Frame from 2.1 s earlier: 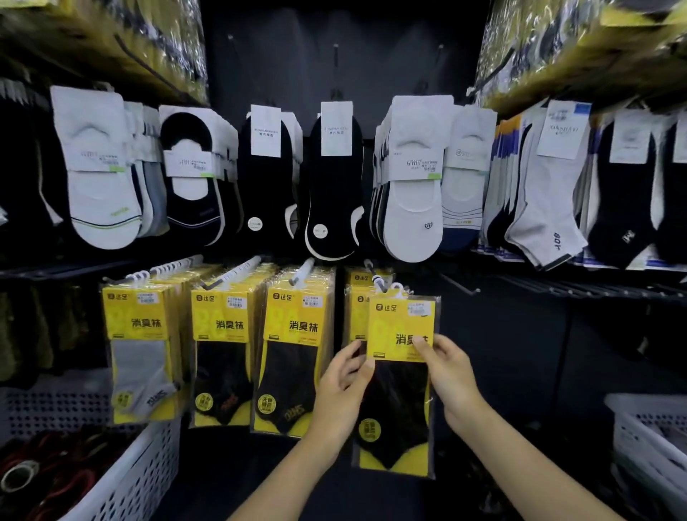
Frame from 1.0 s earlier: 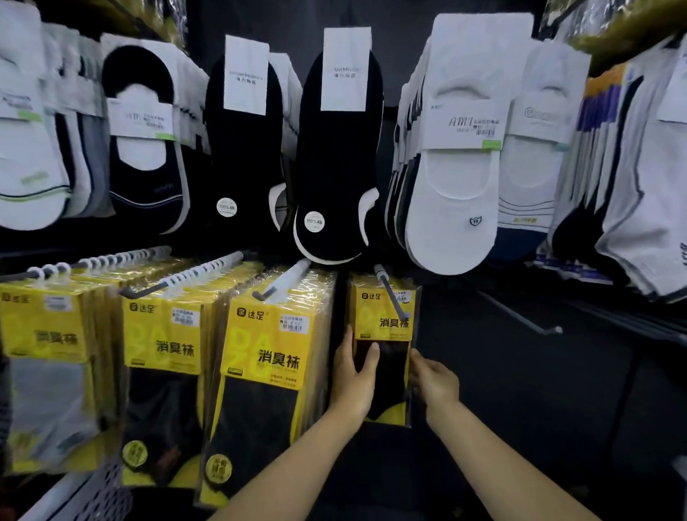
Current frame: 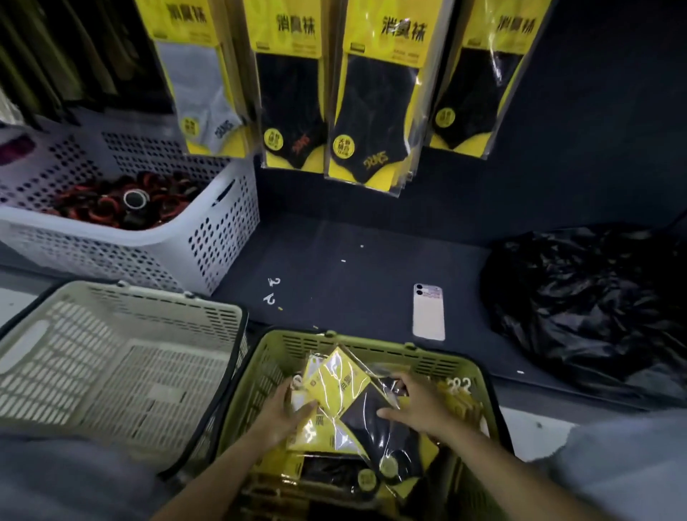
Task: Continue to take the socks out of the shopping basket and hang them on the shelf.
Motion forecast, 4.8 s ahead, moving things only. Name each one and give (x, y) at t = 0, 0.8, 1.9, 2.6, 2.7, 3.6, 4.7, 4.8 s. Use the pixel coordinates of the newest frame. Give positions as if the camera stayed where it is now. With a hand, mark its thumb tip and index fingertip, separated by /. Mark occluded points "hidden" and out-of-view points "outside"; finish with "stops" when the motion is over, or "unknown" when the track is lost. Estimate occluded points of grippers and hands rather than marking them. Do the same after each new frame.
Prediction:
yellow pack of plain black socks: (372, 421) (377, 374) (555, 121) (512, 54) (512, 54) hidden hidden hidden
yellow pack of plain white socks: (325, 428) (322, 370) (397, 93) (406, 105) (416, 109) (390, 138) (523, 116) (510, 115)
left hand: (316, 405)/(298, 383) (304, 335)/(280, 318) (396, 1)/(394, 2) (403, 29)/(397, 29) (424, 41)/(409, 37) (396, 76)/(395, 71) (516, 71)/(485, 37) (505, 65)/(470, 38)
right hand: (375, 412)/(386, 371) (371, 381)/(372, 355) outside (559, 61)/(550, 75) (549, 44)/(524, 60) (587, 2)/(567, 5) (577, 34)/(569, 37) (559, 34)/(551, 37)

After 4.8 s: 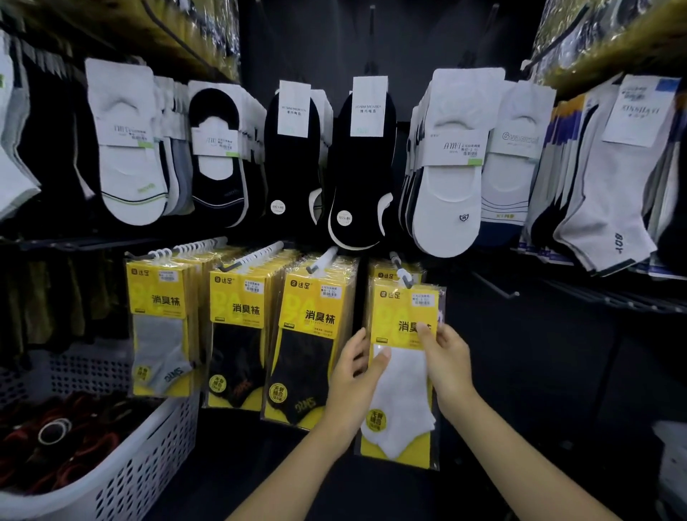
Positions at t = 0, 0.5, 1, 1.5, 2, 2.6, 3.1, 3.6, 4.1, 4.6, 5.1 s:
yellow pack of plain white socks: (401, 374) (394, 346) (394, 346) (394, 346) (394, 346) (394, 346) (394, 346) (394, 346) (394, 346) hidden hidden
yellow pack of white socks with green logo: hidden hidden outside outside outside outside outside outside (410, 428) (402, 370) (397, 345)
yellow pack of white socks with green logo: hidden hidden hidden hidden hidden hidden hidden hidden (293, 420) (314, 389) (345, 418)
left hand: (386, 348)/(364, 323) (365, 436)/(341, 403) outside outside outside outside outside outside (269, 364)/(279, 372) (290, 331)/(296, 335) (327, 368)/(331, 355)
right hand: (419, 323)/(414, 325) (422, 416)/(418, 425) outside outside outside outside outside outside/(340, 514) (447, 363)/(441, 356) (420, 323)/(423, 327) (363, 351)/(371, 355)

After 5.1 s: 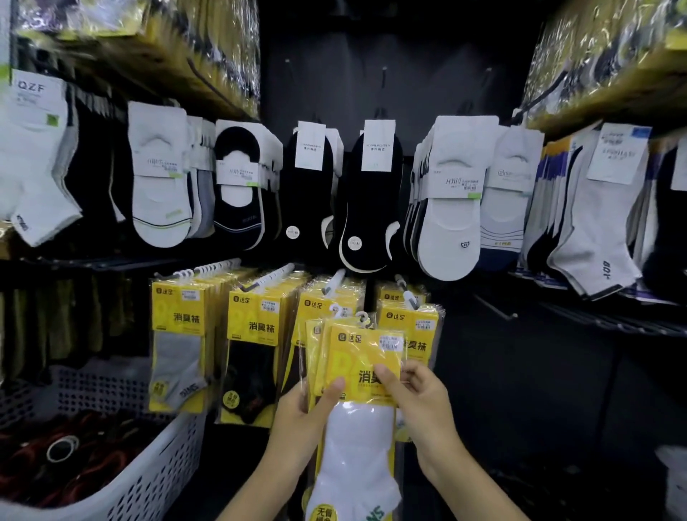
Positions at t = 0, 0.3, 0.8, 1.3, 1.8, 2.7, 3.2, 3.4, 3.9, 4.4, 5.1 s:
yellow pack of white socks with green logo: (359, 430) (362, 432) (362, 446) (326, 456) (309, 478) (313, 433) (330, 477) (325, 496) (289, 506) outside outside
yellow pack of plain black socks: hidden hidden hidden hidden hidden (401, 381) (401, 359) stops
left hand: (342, 381)/(345, 371) (317, 376)/(346, 380) (334, 381)/(353, 369) (307, 377)/(319, 348) (293, 406)/(308, 403) (295, 372)/(307, 372) (317, 421)/(324, 399) (320, 441)/(326, 409) (315, 449)/(325, 417) (319, 470)/(326, 426) (335, 491)/(338, 441)
right hand: (375, 367)/(382, 371) (379, 362)/(384, 360) (358, 364)/(370, 367) (361, 383)/(358, 358) (365, 367)/(343, 371) (421, 312)/(423, 312) (368, 389)/(350, 386) (365, 402)/(362, 374) (352, 420)/(347, 412) (344, 435)/(349, 436) (344, 442)/(342, 441)

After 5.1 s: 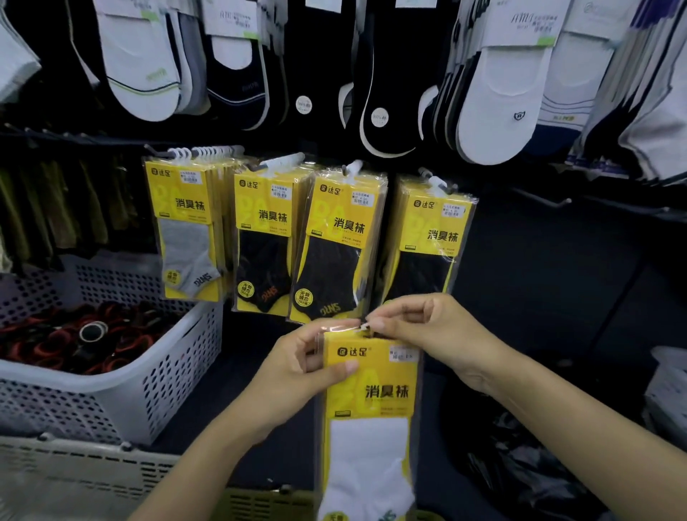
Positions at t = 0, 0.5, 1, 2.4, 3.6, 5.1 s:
yellow pack of white socks with green logo: (368, 428) (371, 422) (362, 402) (436, 264) hidden hidden
yellow pack of black socks with small emblem: hidden hidden (425, 408) (369, 303) (421, 254) (419, 250)
left hand: (358, 365)/(360, 322) (348, 322)/(376, 322) (335, 311)/(329, 290) (371, 212)/(374, 204) (424, 227)/(402, 199) outside
right hand: (368, 321)/(365, 322) (382, 297)/(378, 309) (377, 320)/(390, 296) (466, 218)/(479, 214) (445, 216)/(446, 229) outside

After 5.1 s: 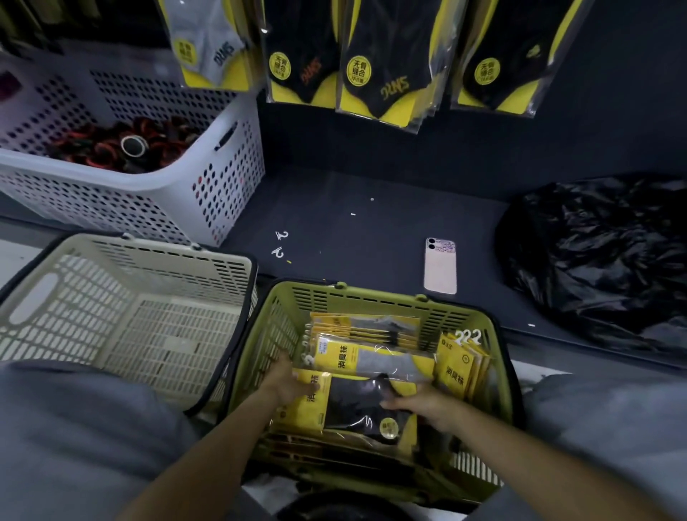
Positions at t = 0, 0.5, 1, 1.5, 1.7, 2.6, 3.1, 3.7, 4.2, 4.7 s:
yellow pack of black socks with red logo: (349, 408) (392, 263) (389, 236) (481, 197) (531, 149) (534, 91) (509, 103) (632, 31) outside outside
yellow pack of grey socks: hidden hidden hidden (417, 187) (446, 118) outside outside (454, 8) outside (509, 14)
left hand: (318, 388)/(292, 350) (327, 243)/(286, 220) (347, 204)/(346, 195) (436, 83)/(449, 102) outside/(450, 10) outside outside outside outside outside
right hand: (378, 409)/(393, 387) (444, 261)/(441, 251) (449, 233)/(468, 222) (518, 117)/(501, 114) (581, 56)/(561, 49) outside outside outside outside outside

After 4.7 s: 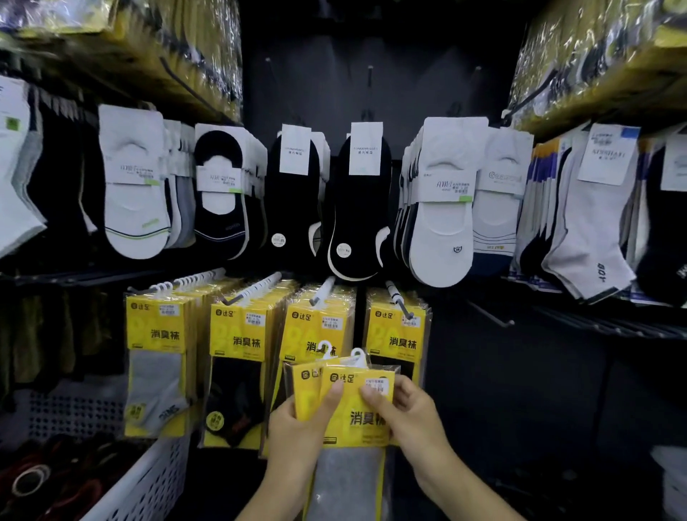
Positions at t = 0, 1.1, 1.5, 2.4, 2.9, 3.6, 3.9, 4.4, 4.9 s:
yellow pack of grey socks: (352, 451) (396, 377) (388, 340) (388, 340) hidden hidden hidden hidden hidden
yellow pack of grey socks: (304, 430) (329, 441) (413, 436) (420, 407) (397, 377) (394, 389) stops
left hand: (340, 383)/(338, 388) (314, 360)/(328, 369) (389, 375)/(388, 362) (402, 371)/(385, 345) (389, 364)/(363, 343) outside outside outside outside
right hand: (360, 391)/(365, 380) (409, 354)/(403, 365) (439, 373)/(432, 375) (440, 348)/(439, 348) (416, 353)/(424, 360) outside outside outside outside

